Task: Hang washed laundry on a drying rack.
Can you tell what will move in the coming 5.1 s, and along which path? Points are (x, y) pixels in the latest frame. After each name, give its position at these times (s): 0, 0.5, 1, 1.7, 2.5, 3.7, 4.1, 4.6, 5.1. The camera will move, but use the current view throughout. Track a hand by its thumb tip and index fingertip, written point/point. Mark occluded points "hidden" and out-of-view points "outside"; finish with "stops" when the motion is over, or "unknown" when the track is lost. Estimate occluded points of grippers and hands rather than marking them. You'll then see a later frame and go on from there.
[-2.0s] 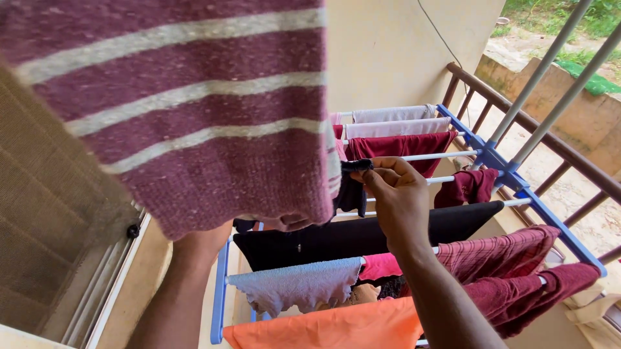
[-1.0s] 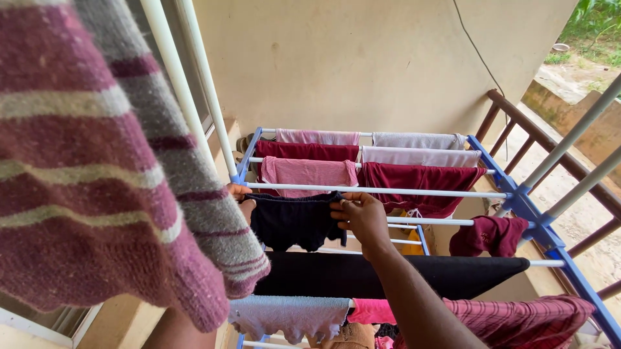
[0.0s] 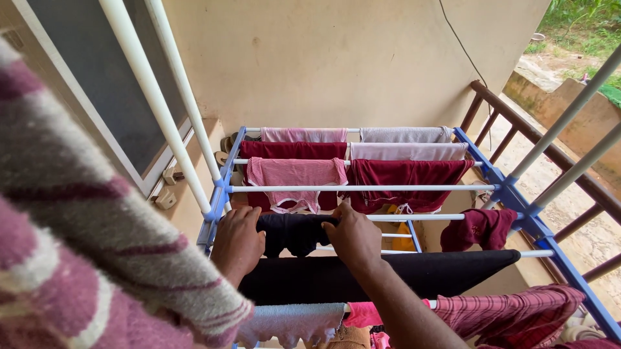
small dark navy garment: (292, 234) (303, 234) (310, 235) (310, 221) (304, 223) (293, 226) (297, 240) (292, 234) (292, 234)
left hand: (263, 235)/(257, 212) (271, 238)/(262, 209) (277, 237)/(268, 215) (280, 227)/(273, 220) (276, 208)/(278, 204) (266, 203)/(258, 195) (276, 220)/(271, 213) (262, 220)/(257, 216) (259, 209)/(255, 204)
right hand: (326, 223)/(336, 219) (340, 224)/(344, 217) (346, 221)/(347, 217) (339, 197)/(339, 197) (320, 213)/(321, 194) (308, 215)/(313, 195) (310, 220)/(319, 201) (317, 222)/(323, 216) (315, 212)/(317, 204)

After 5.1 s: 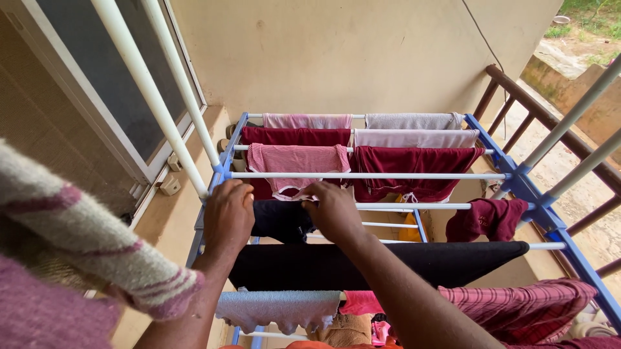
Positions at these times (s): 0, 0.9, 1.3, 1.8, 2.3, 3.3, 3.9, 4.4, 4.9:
purple and grey striped sock: (68, 257) (68, 257) (68, 257) (68, 257) (87, 72) (91, 174) outside outside (405, 316)
left hand: (249, 194)/(246, 188) (278, 219)/(260, 195) (266, 220)/(248, 192) (106, 198)/(103, 199) unknown
right hand: (306, 197)/(309, 189) (300, 224)/(300, 197) (289, 210)/(290, 189) (267, 171)/(265, 154) unknown

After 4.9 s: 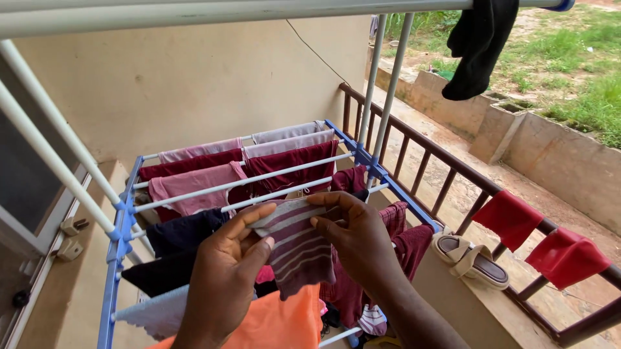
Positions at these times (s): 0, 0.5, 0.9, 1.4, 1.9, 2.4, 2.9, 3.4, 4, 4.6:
purple and grey striped sock: (296, 242) (300, 185) (308, 167) (302, 148) (308, 167) (307, 184) (312, 170) (323, 176) (339, 162) (338, 163)
left hand: (271, 242)/(276, 206) (278, 187)/(279, 160) (298, 168)/(294, 143) (301, 140)/(295, 123) (305, 159)/(299, 145) (307, 168)/(307, 161) (306, 164)/(308, 152) (323, 170)/(323, 163) (346, 166)/(339, 159) (341, 163)/(334, 157)
right hand: (312, 221)/(306, 204) (304, 172)/(302, 160) (313, 156)/(315, 142) (313, 137)/(313, 125) (314, 152)/(314, 144) (318, 164)/(317, 153) (328, 147)/(325, 149) (329, 162)/(325, 160) (349, 165)/(347, 156) (346, 163)/(344, 157)

